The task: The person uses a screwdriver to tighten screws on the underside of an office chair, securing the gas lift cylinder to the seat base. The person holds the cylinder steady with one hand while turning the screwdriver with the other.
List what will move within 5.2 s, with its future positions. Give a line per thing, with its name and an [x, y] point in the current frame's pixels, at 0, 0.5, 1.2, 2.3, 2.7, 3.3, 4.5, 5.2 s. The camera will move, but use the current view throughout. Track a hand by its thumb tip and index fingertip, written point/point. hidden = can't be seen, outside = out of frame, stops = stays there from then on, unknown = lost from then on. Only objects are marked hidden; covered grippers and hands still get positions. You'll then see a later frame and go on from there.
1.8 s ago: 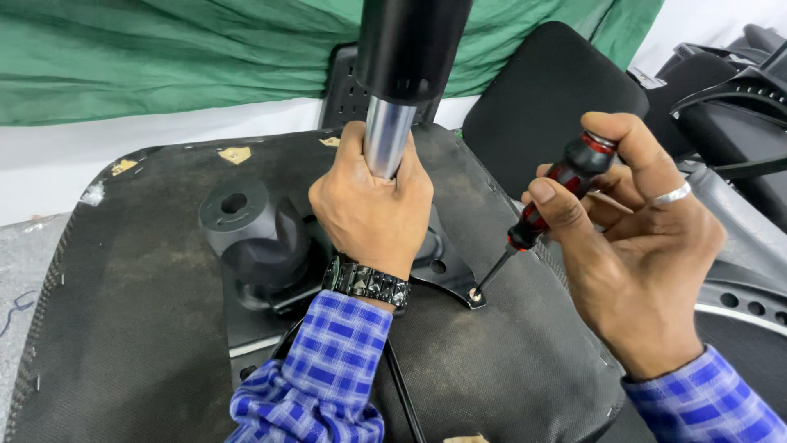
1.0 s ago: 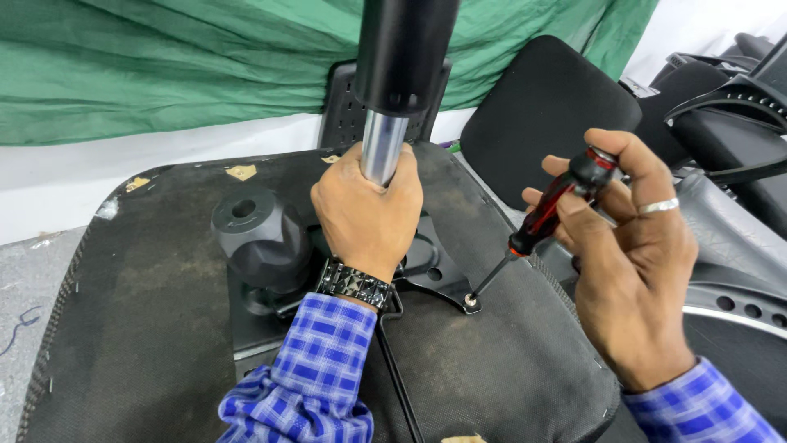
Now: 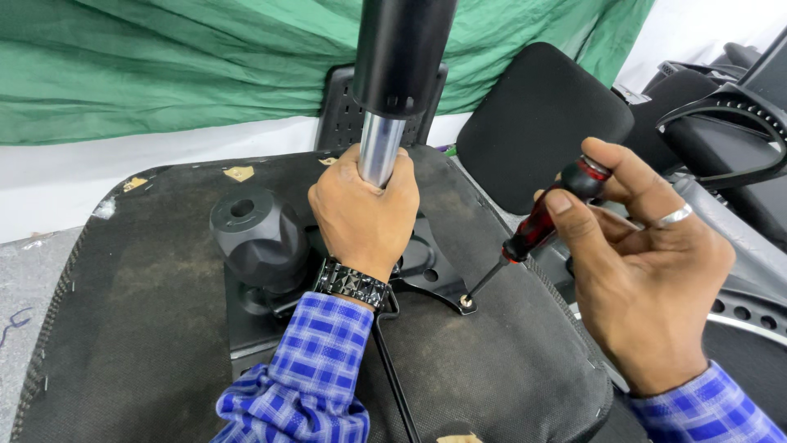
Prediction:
red and black screwdriver: [539, 223] [540, 225] [547, 222] [545, 236] [553, 231] [544, 232] stops
right hand: [561, 196]/[590, 146] [555, 198]/[590, 147] [571, 193]/[602, 142] [562, 214]/[601, 164] [585, 208]/[626, 160] [560, 206]/[604, 154] [547, 210]/[605, 158] [551, 205]/[596, 152]

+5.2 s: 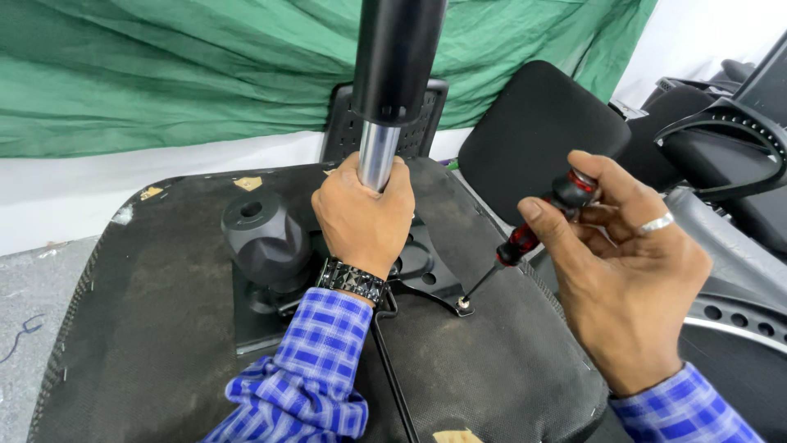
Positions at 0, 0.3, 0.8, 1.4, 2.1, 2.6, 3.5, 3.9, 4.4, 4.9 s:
red and black screwdriver: [530, 234] [529, 228] [529, 229] [534, 231] [540, 233] [534, 231] [538, 242] [545, 251] [544, 242] [533, 234]
right hand: [535, 207]/[576, 157] [549, 206]/[575, 151] [549, 200]/[576, 153] [554, 202]/[586, 149] [572, 206]/[597, 155] [563, 211]/[586, 156] [553, 205]/[598, 159] [582, 240]/[608, 188] [574, 222]/[618, 171] [565, 217]/[593, 168]

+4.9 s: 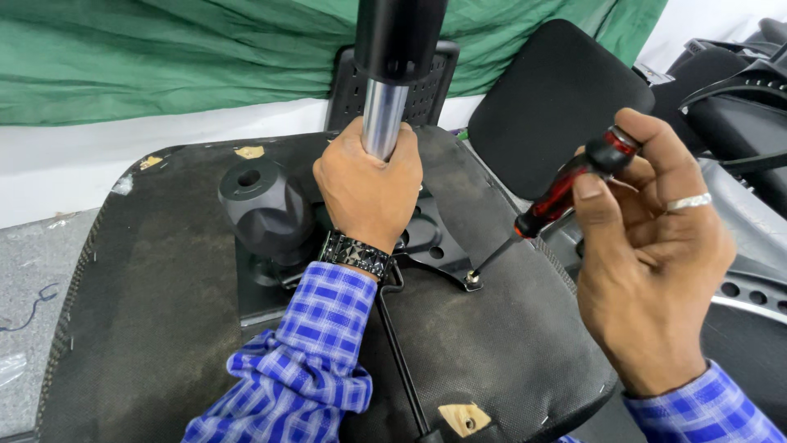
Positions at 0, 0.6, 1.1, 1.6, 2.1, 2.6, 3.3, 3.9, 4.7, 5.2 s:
red and black screwdriver: [552, 202] [550, 204] [551, 203] [553, 204] [558, 205] [558, 209] [557, 209] [575, 212] [588, 211] [506, 264]
small silver screw: [472, 278] [472, 278] [473, 276] [474, 275] [478, 274] [478, 275] [482, 283] [486, 287] [489, 291] hidden
right hand: [589, 183]/[623, 127] [587, 187]/[625, 128] [577, 180]/[623, 122] [581, 181]/[629, 126] [592, 177]/[628, 125] [588, 179]/[634, 131] [591, 176]/[625, 119] [614, 181]/[643, 132] [621, 181]/[650, 150] [462, 281]/[515, 289]

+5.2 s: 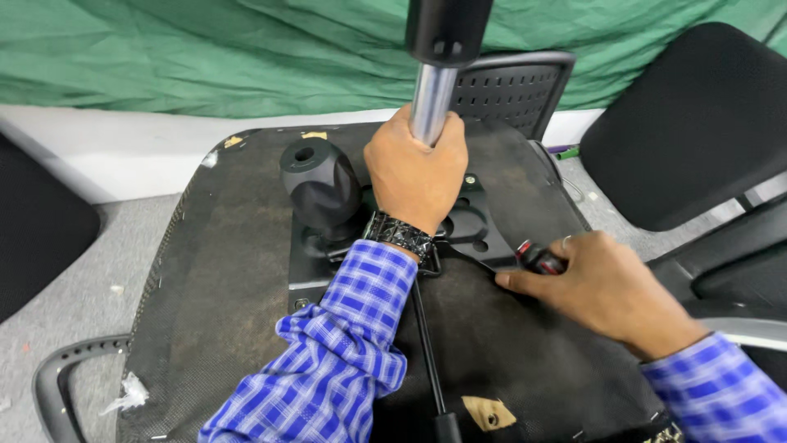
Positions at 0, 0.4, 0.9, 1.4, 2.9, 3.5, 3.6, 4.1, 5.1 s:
red and black screwdriver: [553, 266] [543, 258] [546, 256] [536, 271] [642, 218] [636, 215] [631, 215] [622, 215] [599, 196]
right hand: [502, 277]/[562, 294] [503, 265]/[534, 272] [506, 273]/[532, 283] [508, 284]/[542, 285] [648, 186]/[751, 128] [636, 174]/[733, 125] [645, 166]/[731, 121] [670, 189]/[693, 163] [638, 159]/[681, 120]

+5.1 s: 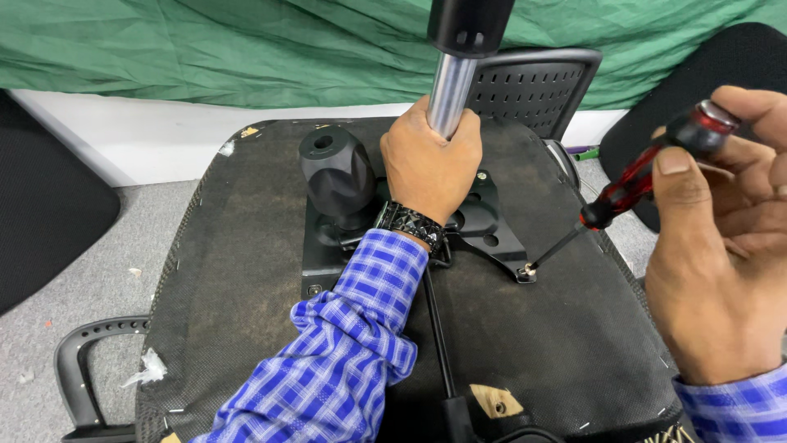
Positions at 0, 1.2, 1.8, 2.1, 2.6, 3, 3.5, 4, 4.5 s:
red and black screwdriver: [623, 193] [641, 198] [643, 194] [643, 190] [655, 194] [663, 206] [653, 217] [663, 217] [628, 206]
left hand: [466, 109]/[451, 133] [466, 108]/[452, 132] [465, 106]/[451, 131] [467, 107]/[453, 130] [471, 108]/[456, 131] [474, 109]/[457, 129] [484, 95]/[463, 129] [486, 95]/[461, 129] [496, 82]/[467, 112]
right hand: [668, 155]/[717, 115] [663, 164]/[751, 105] [670, 169]/[759, 95] [674, 158]/[747, 77] [670, 160]/[745, 78] [661, 165]/[752, 90] [668, 178]/[741, 93] [683, 162]/[767, 76] [623, 175]/[693, 72]

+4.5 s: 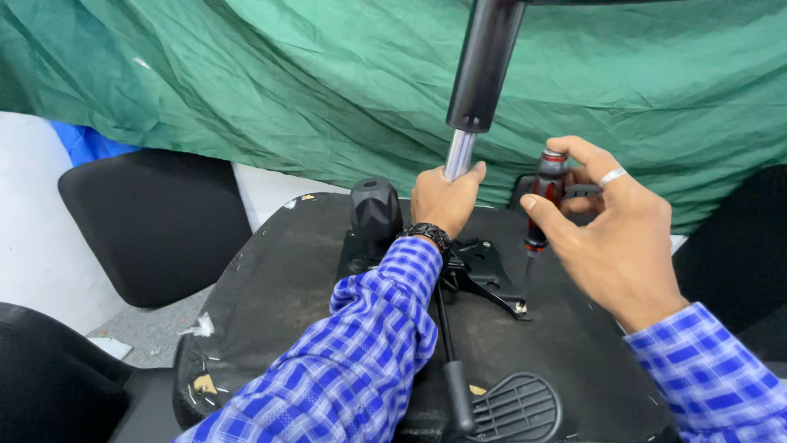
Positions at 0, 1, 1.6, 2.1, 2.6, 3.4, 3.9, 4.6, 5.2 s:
red and black screwdriver: [540, 223] [549, 219] [569, 216] [559, 215] [618, 193] [546, 284] [561, 294] [552, 300] [540, 291]
left hand: [480, 163]/[467, 186] [474, 173]/[460, 190] [473, 173]/[457, 191] [471, 173]/[456, 190] [470, 177]/[455, 193] [471, 180]/[455, 195] [465, 175]/[450, 188] stops
right hand: [531, 201]/[556, 142] [531, 198]/[568, 138] [571, 189]/[597, 140] [555, 185]/[574, 139] [644, 136]/[662, 97] [517, 306]/[537, 315] [522, 316]/[538, 320] [518, 320]/[541, 324] [513, 302]/[530, 317]

